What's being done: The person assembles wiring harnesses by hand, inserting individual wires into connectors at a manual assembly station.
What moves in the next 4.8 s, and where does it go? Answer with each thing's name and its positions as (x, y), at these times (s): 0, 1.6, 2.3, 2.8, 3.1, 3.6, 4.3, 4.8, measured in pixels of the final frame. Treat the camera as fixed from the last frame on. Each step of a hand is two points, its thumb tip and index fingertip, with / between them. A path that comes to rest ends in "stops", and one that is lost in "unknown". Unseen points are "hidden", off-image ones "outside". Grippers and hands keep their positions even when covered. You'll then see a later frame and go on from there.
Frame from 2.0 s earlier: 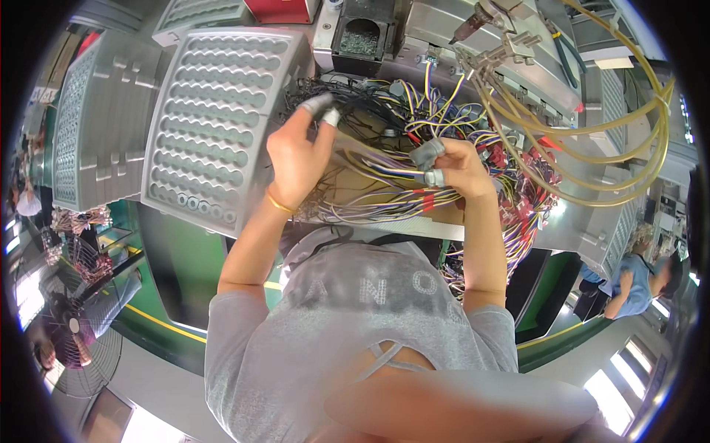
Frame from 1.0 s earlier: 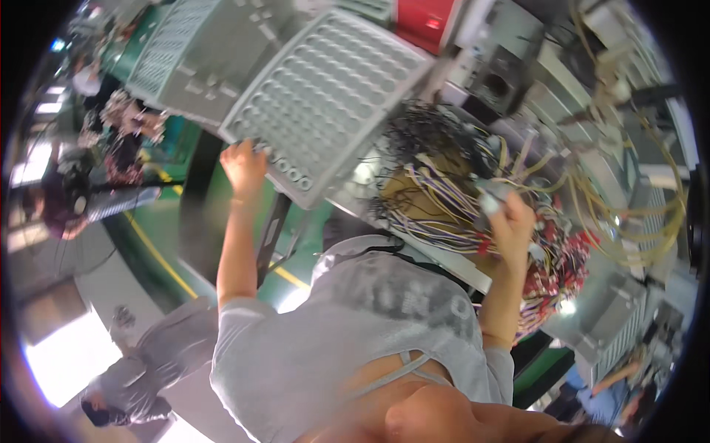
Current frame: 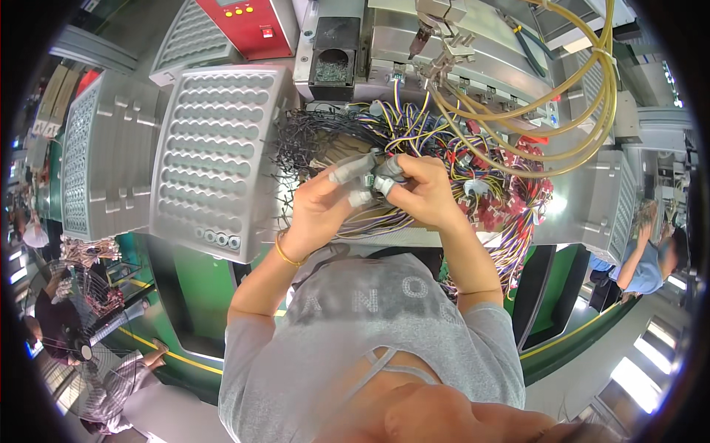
yellow, purple and white wire harness: (394, 184) (476, 156) (520, 164) hidden hidden hidden hidden hidden
left hand: (363, 194)/(365, 158) (378, 184)/(391, 170) (400, 197)/(403, 192) (394, 192)/(409, 183) (368, 180)/(370, 176) (367, 194)/(376, 187) (325, 177)/(333, 161) (323, 204)/(332, 188)
right hand: (386, 181)/(392, 179) (494, 123)/(491, 135) (523, 121)/(518, 134) (504, 125)/(493, 125) (488, 117)/(477, 119) (496, 124)/(489, 128) (507, 117)/(498, 123) (553, 128)/(559, 119)

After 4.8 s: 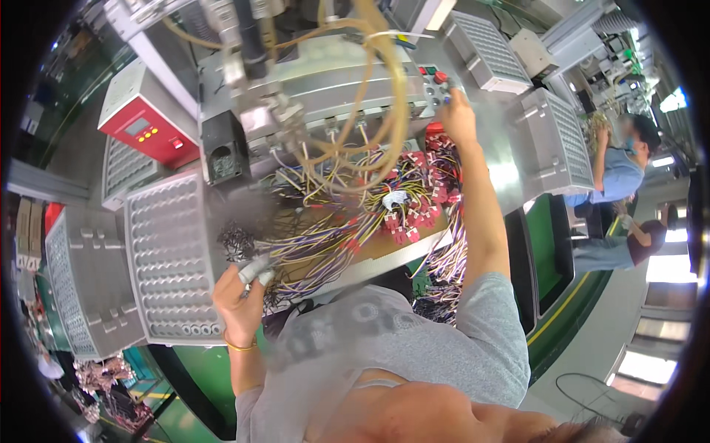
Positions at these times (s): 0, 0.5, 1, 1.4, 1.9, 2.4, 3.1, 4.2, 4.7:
small round metal part: (186, 330) (186, 330) (181, 335) (268, 255) (281, 250) (307, 236) hidden hidden hidden
small round metal part: (196, 330) (196, 330) (196, 330) (196, 330) (196, 330) (196, 330) (196, 330) (196, 330) (212, 312)
yellow, purple and white wire harness: hidden (282, 255) (291, 245) (296, 242) (304, 240) (330, 230) (407, 160) hidden hidden
yellow, purple and white wire harness: hidden hidden hidden hidden hidden hidden hidden (281, 257) (297, 253)
left hand: (260, 275)/(259, 260) (251, 279)/(244, 264) (189, 333)/(179, 332) (268, 267)/(259, 244) (283, 259)/(273, 234) (301, 235)/(306, 210) (309, 247)/(310, 232) (264, 273)/(262, 261) (192, 308)/(183, 300)
right hand: (448, 106)/(449, 95) (316, 250)/(304, 246) (296, 245)/(289, 239) (291, 246)/(287, 236) (300, 243)/(297, 234) (311, 236)/(307, 226) (404, 125)/(403, 135) (304, 257)/(294, 247) (302, 270)/(296, 262)

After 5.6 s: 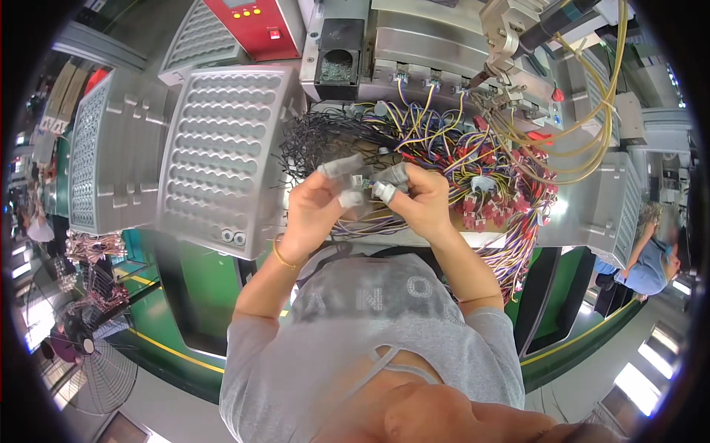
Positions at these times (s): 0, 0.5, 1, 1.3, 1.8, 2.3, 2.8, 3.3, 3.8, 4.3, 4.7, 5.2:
small round metal part: (357, 182) (368, 187) (398, 178) hidden hidden hidden hidden hidden hidden hidden hidden hidden
small round metal part: (227, 235) (227, 235) (227, 235) (227, 235) (227, 235) (227, 235) (227, 235) (227, 235) (227, 235) (227, 235) (227, 235) (267, 207)
yellow, purple and white wire harness: (386, 185) (396, 188) (420, 185) (527, 170) (518, 158) hidden hidden hidden hidden hidden hidden hidden
yellow, purple and white wire harness: hidden hidden hidden hidden hidden hidden hidden hidden (362, 173) (363, 164) (347, 145) (366, 147)
left hand: (358, 196)/(356, 161) (365, 205)/(369, 168) (386, 178)/(398, 159) (426, 214)/(440, 178) (412, 209)/(428, 192) (349, 188)/(357, 173) (354, 205)/(364, 191) (340, 191)/(347, 180) (340, 188)/(347, 177) (335, 168)/(338, 144) (264, 169)/(259, 150) (226, 233)/(218, 225)
right hand: (379, 186)/(380, 181) (384, 187)/(388, 186) (401, 184)/(398, 172) (520, 149)/(519, 145) (535, 133)/(530, 139) (483, 166)/(482, 153) (381, 172)/(364, 159) (418, 157)/(412, 129) (380, 169)/(368, 147) (380, 172)/(370, 142) (352, 156)/(354, 150) (367, 152)/(363, 144)

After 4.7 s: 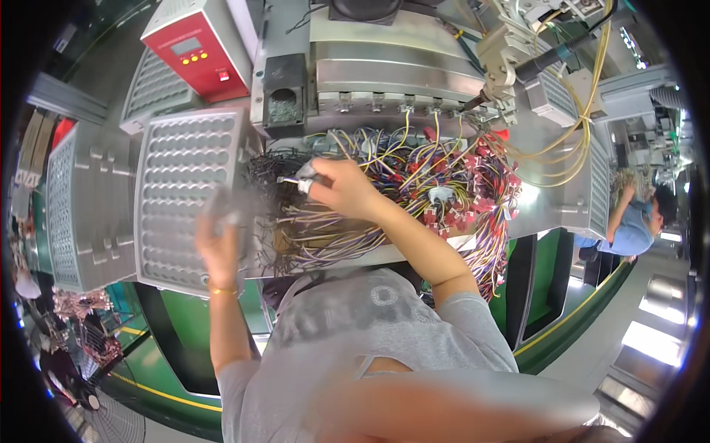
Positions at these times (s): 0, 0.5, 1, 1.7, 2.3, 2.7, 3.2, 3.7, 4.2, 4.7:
small round metal part: (205, 280) (237, 250) (291, 203) (309, 200) (314, 202) (315, 201) (322, 205) (338, 149) (351, 114) (340, 104)
yellow, purple and white wire harness: (302, 181) (317, 180) (322, 195) (335, 195) (338, 200) (343, 194) (343, 205) (351, 178) (354, 159) (341, 132)
left hand: (228, 214)/(221, 197) (205, 279)/(195, 273) (298, 216)/(291, 188) (312, 212)/(304, 183) (313, 214)/(310, 187) (315, 214)/(311, 184) (318, 215)/(316, 189) (326, 193)/(327, 168) (332, 200)/(337, 192) (282, 210)/(292, 192)
right hand: (309, 190)/(309, 184) (322, 184)/(317, 176) (317, 198)/(319, 196) (333, 200)/(336, 195) (334, 206)/(344, 200) (342, 200)/(344, 195) (338, 208)/(342, 202) (348, 150)/(345, 151) (362, 118)/(355, 123) (341, 163)/(341, 155)

